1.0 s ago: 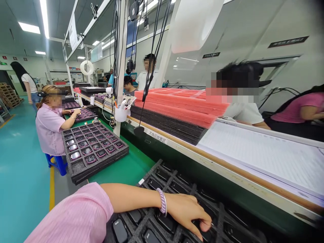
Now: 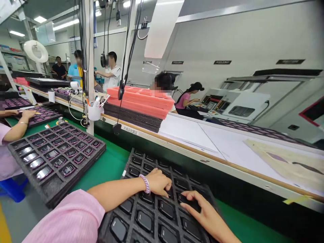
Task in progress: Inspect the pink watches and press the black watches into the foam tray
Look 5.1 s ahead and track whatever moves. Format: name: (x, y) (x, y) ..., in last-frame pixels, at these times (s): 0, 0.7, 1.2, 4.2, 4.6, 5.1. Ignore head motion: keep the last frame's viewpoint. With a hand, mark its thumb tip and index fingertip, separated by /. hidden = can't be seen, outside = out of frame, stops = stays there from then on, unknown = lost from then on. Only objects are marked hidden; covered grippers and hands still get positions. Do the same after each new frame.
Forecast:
right hand: (184, 202)/(191, 204) (184, 204)/(186, 201) (186, 205)/(191, 204) (210, 219)/(218, 211) (213, 220)/(221, 213) (216, 219)/(223, 220)

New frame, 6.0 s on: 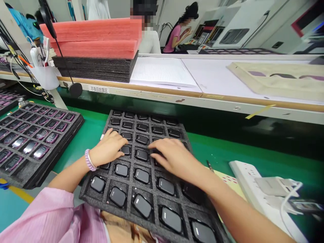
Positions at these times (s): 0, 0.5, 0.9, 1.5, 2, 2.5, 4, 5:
left hand: (121, 153)/(124, 145) (123, 156)/(126, 147) (123, 156)/(125, 150) (124, 155)/(124, 152) (124, 155)/(123, 152) (124, 156)/(123, 153) (161, 166)/(165, 159) (161, 167)/(162, 161)
right hand: (155, 152)/(150, 148) (143, 160)/(140, 152) (143, 160)/(142, 154) (143, 160)/(144, 154) (143, 160)/(144, 154) (143, 160)/(144, 155) (185, 167)/(181, 162) (185, 167)/(187, 163)

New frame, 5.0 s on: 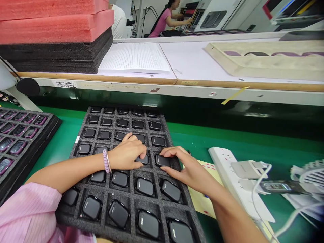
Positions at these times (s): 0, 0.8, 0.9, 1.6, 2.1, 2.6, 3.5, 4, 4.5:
left hand: (140, 165)/(140, 159) (140, 165)/(138, 161) (140, 165)/(138, 161) (140, 164)/(138, 161) (140, 164)/(138, 161) (140, 164)/(138, 161) (78, 177)/(82, 168) stops
right hand: (162, 163)/(164, 158) (162, 164)/(165, 159) (162, 164)/(165, 159) (162, 164)/(164, 159) (162, 164)/(165, 159) (162, 164)/(165, 160) (102, 181)/(96, 173) stops

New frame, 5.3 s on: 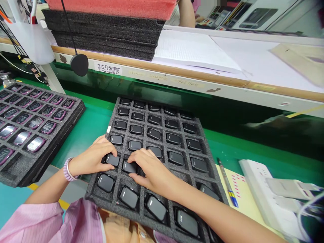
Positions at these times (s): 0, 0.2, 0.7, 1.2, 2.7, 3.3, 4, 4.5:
left hand: (114, 166)/(115, 158) (114, 166)/(114, 159) (114, 166)/(113, 159) (114, 166)/(113, 160) (156, 182)/(161, 175) (156, 182)/(159, 177) stops
right hand: (133, 172)/(129, 165) (132, 171)/(129, 165) (132, 171)/(130, 166) (131, 173)/(129, 166) (183, 187)/(186, 182) (185, 187)/(187, 183) (186, 187)/(188, 184) (187, 187)/(191, 185)

